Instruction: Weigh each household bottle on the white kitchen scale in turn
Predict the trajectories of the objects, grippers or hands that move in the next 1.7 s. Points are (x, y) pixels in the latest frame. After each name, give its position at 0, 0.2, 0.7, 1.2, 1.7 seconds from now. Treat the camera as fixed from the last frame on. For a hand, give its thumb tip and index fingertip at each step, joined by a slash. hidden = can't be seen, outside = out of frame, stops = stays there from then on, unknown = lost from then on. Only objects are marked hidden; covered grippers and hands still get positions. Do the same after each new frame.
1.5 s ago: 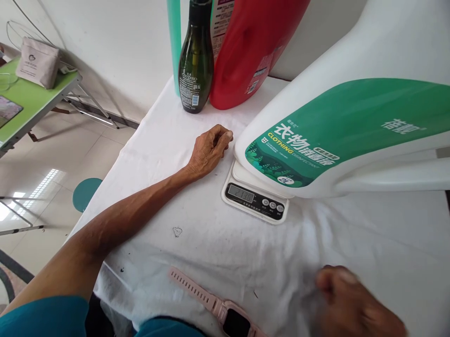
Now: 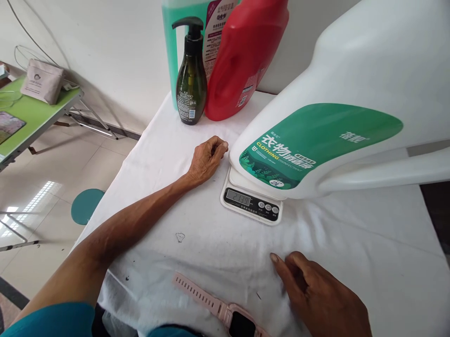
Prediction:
large white detergent bottle with green label: (341, 122) (341, 122) (348, 109) (312, 113) outside
right hand: (274, 261)/(294, 282) (286, 260)/(305, 277) outside unknown

